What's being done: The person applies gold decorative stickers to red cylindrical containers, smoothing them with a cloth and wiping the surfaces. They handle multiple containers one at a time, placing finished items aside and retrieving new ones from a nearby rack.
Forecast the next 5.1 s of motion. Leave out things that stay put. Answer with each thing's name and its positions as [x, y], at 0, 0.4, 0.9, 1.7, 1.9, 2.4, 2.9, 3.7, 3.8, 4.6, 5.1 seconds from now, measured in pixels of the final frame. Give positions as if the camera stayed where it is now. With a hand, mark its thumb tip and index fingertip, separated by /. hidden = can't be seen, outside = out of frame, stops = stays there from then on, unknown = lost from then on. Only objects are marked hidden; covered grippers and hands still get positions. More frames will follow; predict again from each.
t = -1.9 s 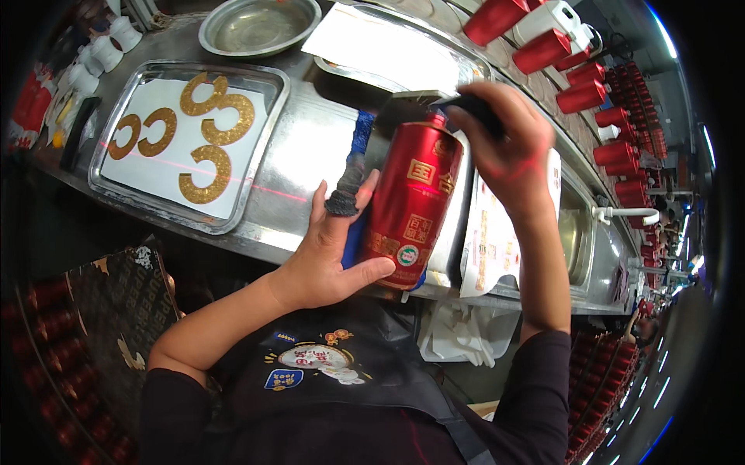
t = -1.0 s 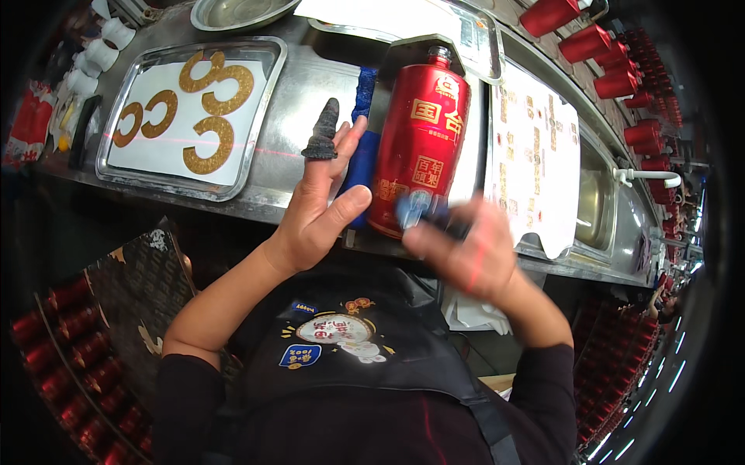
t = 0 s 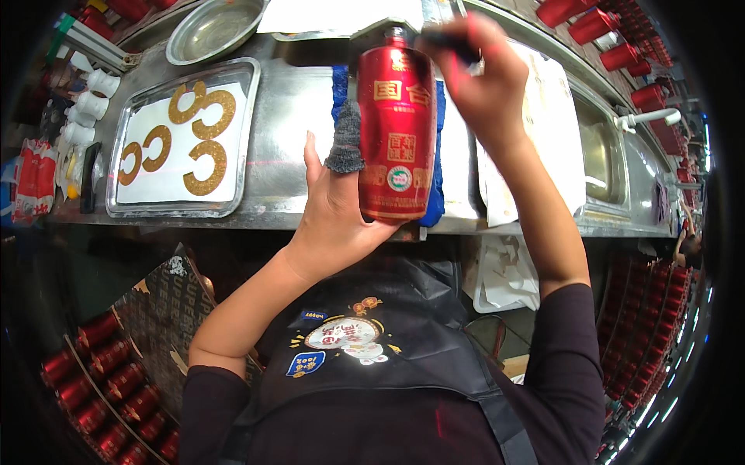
red bottle with gold lettering: [397, 130] [389, 133] [382, 129] [397, 125] [397, 128] [395, 123] [393, 128] [389, 130] [390, 130] [395, 139] [432, 117]
dark blue scraper: [445, 43] [454, 182] [419, 192] [472, 185] [472, 173] [343, 191] [418, 232] [460, 64] [416, 183] [482, 164] hidden
left hand: [405, 220]/[367, 113] [387, 225]/[346, 120] [376, 212]/[351, 115] [407, 233]/[414, 173] [388, 216]/[389, 165] [375, 222]/[323, 149] [405, 216]/[394, 141] [385, 220]/[355, 132] [384, 215]/[357, 131] [373, 78]/[357, 87] [414, 26]/[391, 28]
right hand: [424, 76]/[425, 63] [454, 172]/[465, 171] [435, 170]/[446, 164] [463, 181]/[477, 179] [460, 166]/[473, 166] [377, 199]/[357, 183] [427, 223]/[437, 209] [433, 91]/[440, 78] [428, 165]/[428, 153] [490, 144]/[488, 132] [413, 202]/[451, 135]

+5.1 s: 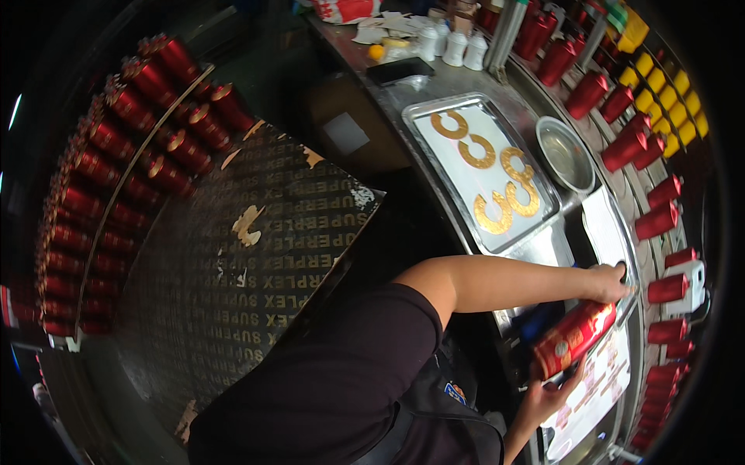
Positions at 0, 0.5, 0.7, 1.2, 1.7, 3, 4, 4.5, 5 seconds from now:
red bottle with gold lettering: [574, 337] [234, 226] [159, 205] [163, 201] hidden hidden hidden hidden hidden
plain red bottle: hidden hidden hidden hidden hidden [591, 238] [587, 283] stops
dark blue scraper: hidden hidden hidden hidden hidden hidden hidden [528, 390] [481, 324]
gold C-shaped sticker: [516, 164] [516, 164] [516, 164] [516, 164] [516, 164] [516, 164] [507, 172] [508, 170] [522, 239]
left hand: [623, 295]/[612, 279] [210, 210]/[201, 207] [147, 191]/[140, 194] [145, 178]/[133, 185] [569, 181]/[569, 145] [600, 225]/[587, 182] [512, 161]/[505, 149] [510, 148]/[508, 141] [540, 227]/[539, 203]
right hand: [538, 364]/[585, 355] [445, 331]/[471, 258] [463, 313]/[484, 247] [467, 319]/[499, 281] [512, 371]/[552, 345] [570, 298]/[600, 275] [548, 336]/[583, 319] [539, 354]/[566, 334] [509, 280]/[502, 261]

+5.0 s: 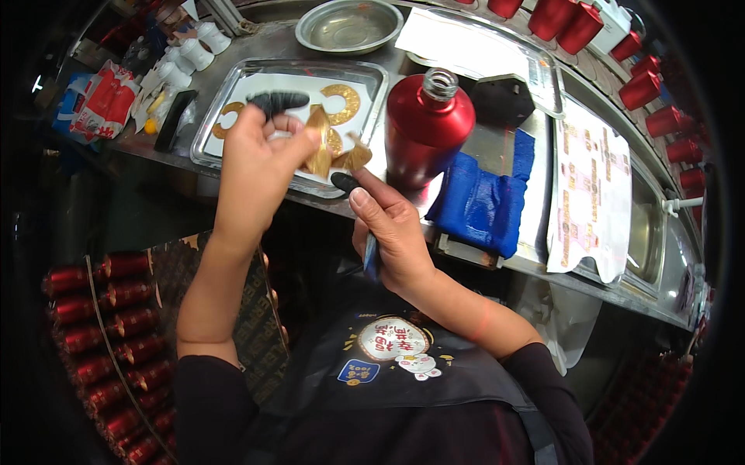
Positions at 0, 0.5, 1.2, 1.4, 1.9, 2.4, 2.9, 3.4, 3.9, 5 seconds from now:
plain red bottle: [426, 128] [426, 128] [422, 118] [423, 116] [421, 117] [420, 116] [419, 114] [412, 118] [410, 111] [412, 126]
dark blue scraper: [371, 256] [496, 224] [478, 179] [477, 177] [473, 180] [471, 177] [469, 172] [467, 167] [465, 163] [475, 160]
gold C-shaped sticker: [332, 149] [460, 155] [440, 111] [439, 111] [438, 112] [436, 113] [437, 102] [426, 106] stops
left hand: [315, 132]/[299, 111] [410, 141]/[385, 114] [419, 123]/[401, 79] [416, 120]/[401, 80] [415, 119]/[402, 80] unknown
right hand: [351, 199]/[342, 181] [495, 159]/[502, 115] [457, 120]/[479, 63] [461, 114]/[478, 61] [451, 120]/[472, 61] [452, 116]/[469, 61] [440, 116]/[465, 57] [433, 108]/[457, 60] [457, 86]/[456, 48] [442, 91]/[446, 41]

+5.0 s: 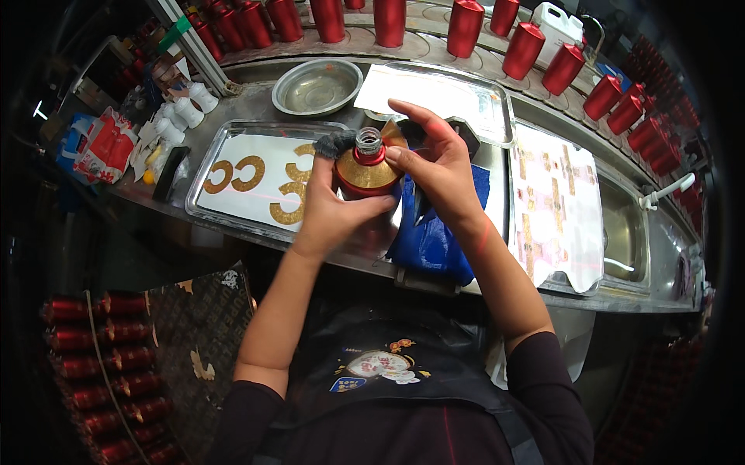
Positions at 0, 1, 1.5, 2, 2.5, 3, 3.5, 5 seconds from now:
dark blue scraper: [421, 209] [428, 228] [434, 227] [433, 235] [430, 231] [431, 220] [424, 218] [394, 234]
gold C-shaped sticker: [370, 173] [370, 192] [371, 196] [369, 193] [368, 191] [368, 194] [368, 194] [377, 198]
left hand: [389, 201]/[360, 141] [369, 224]/[371, 138] [379, 192]/[375, 148] [384, 196]/[376, 154] [381, 192]/[374, 153] [383, 190]/[375, 152] [379, 192]/[370, 149] [387, 229]/[372, 156]
right hand: [387, 155]/[391, 107] [405, 172]/[412, 119] [398, 180]/[395, 158] [395, 181]/[394, 165] [395, 177]/[393, 164] [392, 166]/[389, 161] [395, 163]/[391, 160] [405, 238]/[395, 230]

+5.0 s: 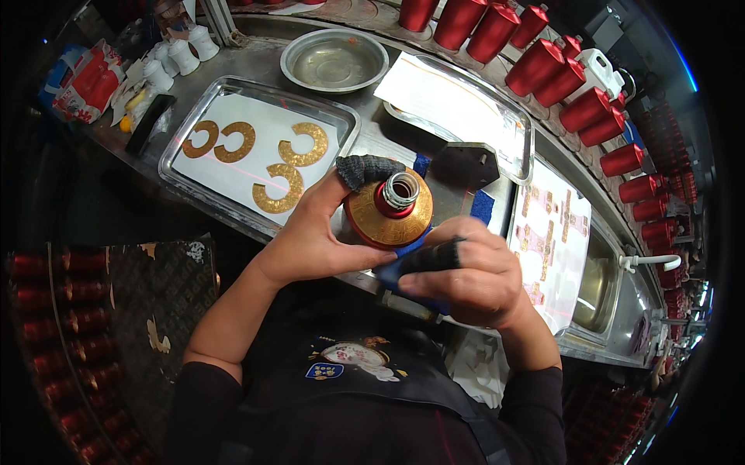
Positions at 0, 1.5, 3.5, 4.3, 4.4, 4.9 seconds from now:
plain red bottle: [385, 214] [382, 218] [363, 211] [379, 210] [380, 210] [387, 207]
dark blue scraper: [404, 277] [401, 243] [433, 213] [415, 132] [422, 152] [403, 251]
gold C-shaped sticker: [388, 221] [394, 220] [362, 222] [395, 227] [396, 225] [401, 203]
left hand: [391, 257]/[393, 171] [405, 253]/[380, 171] [374, 271]/[355, 156] [373, 270]/[380, 166] [379, 267]/[385, 170] [408, 242]/[358, 177]
right hand: [414, 281]/[408, 275] [407, 257]/[408, 250] [420, 182]/[434, 164] [391, 138]/[399, 123] [409, 148]/[416, 133] [409, 275]/[396, 266]

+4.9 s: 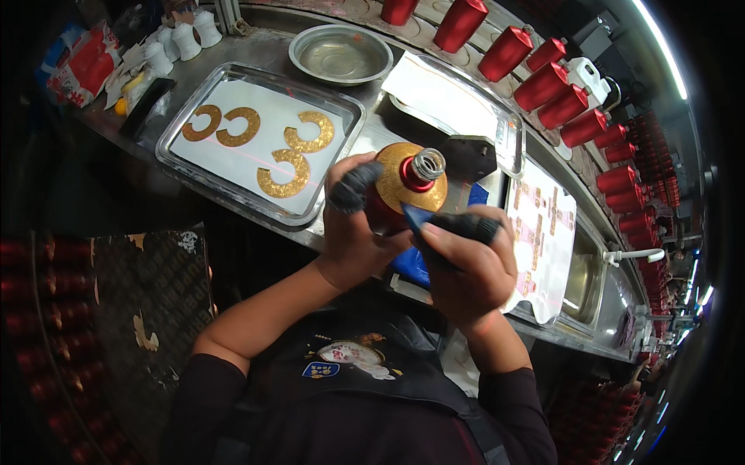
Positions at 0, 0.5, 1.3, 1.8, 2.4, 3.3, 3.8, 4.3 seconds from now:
plain red bottle: [402, 189] [401, 160] [457, 220] stops
dark blue scraper: [424, 227] [493, 270] [459, 290] [463, 294] [486, 303] [560, 234] [469, 337] [469, 336]
gold C-shaped sticker: [409, 189] [396, 105] [465, 160] [465, 161] [457, 174] hidden hidden hidden
thin gold sticker strip: hidden hidden hidden hidden hidden [541, 179] [440, 282] [442, 275]
left hand: [417, 226]/[373, 161] [432, 189]/[389, 118] [484, 215]/[439, 169] [463, 232]/[426, 179] [398, 62]/[380, 41] [532, 161]/[535, 140] [413, 271]/[401, 263] [402, 252]/[395, 220]
right hand: [426, 251]/[420, 239] [489, 259]/[492, 245] [438, 290]/[470, 244] [443, 293]/[465, 246] [484, 279]/[496, 249] [553, 201]/[541, 203] [464, 294]/[466, 300] [472, 290]/[471, 297]

